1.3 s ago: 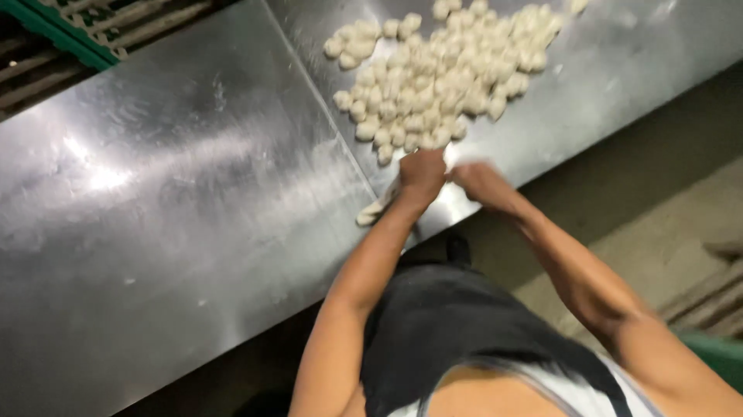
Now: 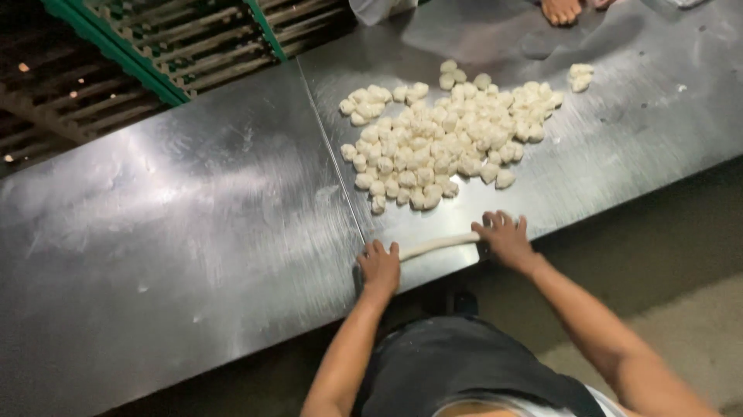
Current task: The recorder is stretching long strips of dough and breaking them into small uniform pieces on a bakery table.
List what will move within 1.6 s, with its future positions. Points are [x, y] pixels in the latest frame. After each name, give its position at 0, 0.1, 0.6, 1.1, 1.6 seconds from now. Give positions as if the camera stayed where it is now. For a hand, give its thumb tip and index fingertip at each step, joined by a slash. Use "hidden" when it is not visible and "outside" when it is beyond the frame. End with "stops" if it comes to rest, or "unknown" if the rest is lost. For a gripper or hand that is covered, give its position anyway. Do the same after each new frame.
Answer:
long dough strip: [434, 244] [434, 253] [437, 255] [444, 256] [435, 232]
left hand: [393, 261]/[392, 242] [407, 267]/[397, 238] [439, 271]/[410, 244] [430, 280]/[397, 256] [401, 218]/[376, 201]
right hand: [488, 243]/[471, 225] [468, 257]/[460, 228] [442, 263]/[443, 233] [471, 255]/[481, 220] [477, 230]/[486, 203]

